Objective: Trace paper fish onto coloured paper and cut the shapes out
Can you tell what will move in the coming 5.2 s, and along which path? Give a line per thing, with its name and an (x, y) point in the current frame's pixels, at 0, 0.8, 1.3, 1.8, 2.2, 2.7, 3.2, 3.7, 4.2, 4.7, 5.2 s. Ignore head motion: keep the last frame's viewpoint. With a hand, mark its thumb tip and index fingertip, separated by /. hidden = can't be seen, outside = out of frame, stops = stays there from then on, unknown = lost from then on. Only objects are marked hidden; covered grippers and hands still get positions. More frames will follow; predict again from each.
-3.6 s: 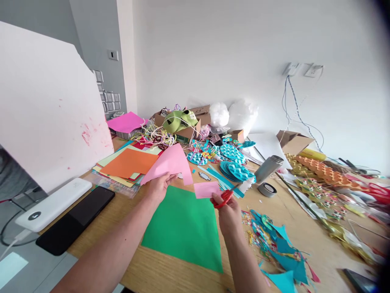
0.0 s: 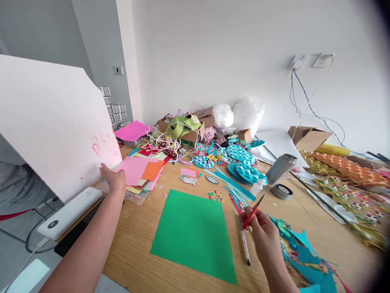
red-handled scissors: (252, 213) (222, 225) (217, 227) (220, 226) (227, 225) (225, 225) (225, 225) (228, 224) (224, 225) (226, 225) (222, 226)
green paper sheet: (195, 230) (195, 230) (195, 230) (195, 230) (195, 230) (195, 230) (195, 230) (196, 232) (192, 238) stops
right hand: (246, 208)/(244, 214) (218, 224)/(224, 220) (219, 229)/(219, 224) (223, 229)/(219, 225) (228, 224)/(227, 224) (227, 225)/(227, 226) (227, 226)/(227, 226) (228, 224)/(230, 224) (229, 228)/(227, 228) (226, 224)/(227, 226) (224, 226)/(222, 226)

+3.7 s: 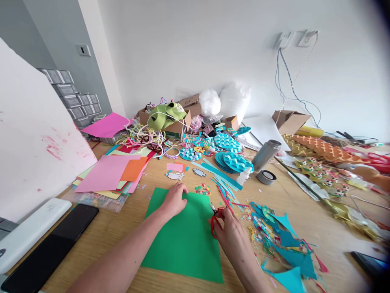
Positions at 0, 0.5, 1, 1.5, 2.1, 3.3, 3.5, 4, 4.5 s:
red-handled scissors: (214, 219) (210, 223) (212, 221) (208, 224) (202, 228) stops
green paper sheet: (182, 231) (178, 240) (177, 242) (177, 241) (174, 238) stops
left hand: (182, 200)/(187, 194) (178, 198)/(183, 198) (179, 200)/(183, 199) (180, 199)/(184, 197) (176, 181)/(178, 175) (174, 176)/(176, 172) (173, 176)/(178, 171) (182, 184)/(188, 177) (182, 185)/(184, 180)
right hand: (215, 219)/(217, 219) (215, 225)/(213, 226) (213, 220)/(213, 222) (210, 223)/(208, 223) (206, 230)/(202, 229) stops

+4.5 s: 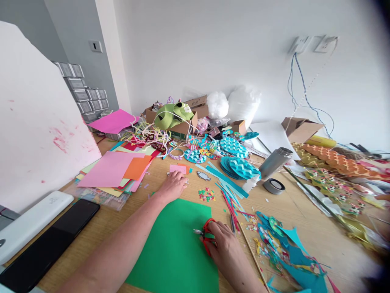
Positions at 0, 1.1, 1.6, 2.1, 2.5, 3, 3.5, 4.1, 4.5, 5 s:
red-handled scissors: (205, 234) (231, 227) (229, 227) (229, 226) (226, 235) (228, 230) (212, 233) stops
green paper sheet: (175, 243) (175, 243) (172, 239) (174, 233) (168, 228) (171, 228) (175, 245) stops
left hand: (185, 187)/(188, 183) (210, 283)/(202, 254) (199, 279)/(201, 273) (194, 274)/(201, 271) (186, 236)/(183, 246) (196, 263)/(193, 256) (188, 222)/(190, 210) (182, 186)/(183, 182) (183, 182)/(181, 183) (179, 183)/(182, 176)
right hand: (210, 238)/(206, 238) (222, 218)/(225, 225) (220, 218)/(225, 225) (220, 217)/(225, 227) (215, 229)/(224, 235) (219, 223)/(223, 227) (213, 234)/(211, 237) (211, 234)/(215, 240) stops

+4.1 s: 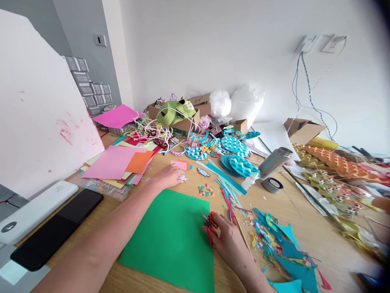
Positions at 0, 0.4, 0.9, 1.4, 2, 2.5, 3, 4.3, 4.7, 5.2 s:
red-handled scissors: (210, 225) (210, 225) (210, 225) (210, 224) (209, 225) (209, 225) (220, 229) (228, 218) (233, 216) (228, 217)
white paper fish: (181, 177) (181, 176) (181, 175) (179, 174) (176, 168) (174, 172) (181, 172) (205, 211) (197, 201) (199, 205)
left hand: (182, 181)/(184, 177) (183, 177)/(182, 178) (179, 178)/(182, 172) (175, 172)/(179, 171) (174, 170)/(175, 170) (172, 172)/(176, 172) (179, 173)/(183, 171) (199, 214)/(205, 206) (196, 198)/(194, 206) (196, 202)/(194, 208)
right hand: (208, 226)/(212, 231) (208, 226)/(212, 231) (207, 226)/(212, 231) (207, 225)/(211, 231) (209, 226)/(212, 231) (208, 226)/(211, 232) (213, 217)/(215, 220) (216, 213)/(221, 214) (224, 208)/(224, 211) (217, 211)/(220, 212)

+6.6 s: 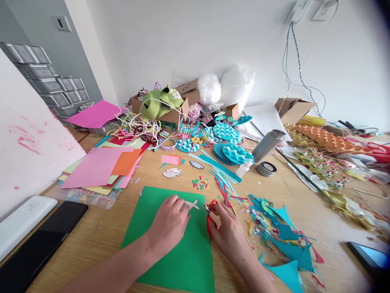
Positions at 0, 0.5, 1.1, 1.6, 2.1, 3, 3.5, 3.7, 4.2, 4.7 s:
red-handled scissors: (210, 215) (207, 211) (210, 210) (204, 212) (205, 211) (213, 208) (204, 209) stops
left hand: (189, 214)/(192, 210) (196, 226)/(196, 208) (199, 225)/(197, 204) (198, 225)/(196, 203) (199, 226)/(196, 204) (198, 225)/(198, 204) stops
right hand: (215, 219)/(210, 216) (213, 221)/(207, 216) (213, 222)/(206, 218) (209, 225)/(201, 219) (209, 226)/(200, 218) (217, 214)/(213, 209) (211, 223)/(202, 213) stops

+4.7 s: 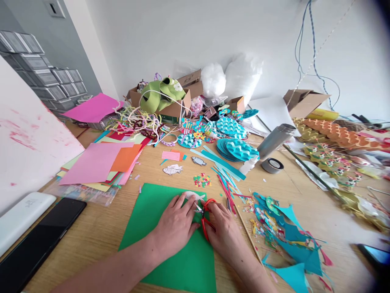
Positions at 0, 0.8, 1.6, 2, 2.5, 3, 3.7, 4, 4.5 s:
red-handled scissors: (205, 215) (204, 217) (216, 232) (234, 282) (230, 284) stops
clear pen with black tip: hidden hidden hidden (230, 221) (230, 221) (235, 204) (244, 233) (246, 223) (202, 170)
right hand: (211, 222)/(203, 212) (210, 222)/(202, 212) (217, 221)/(213, 223) (241, 260)/(239, 264) (233, 229)/(238, 236) (237, 214)/(237, 222) (235, 247)/(240, 256) (249, 236)/(244, 227) (210, 168)/(202, 170)

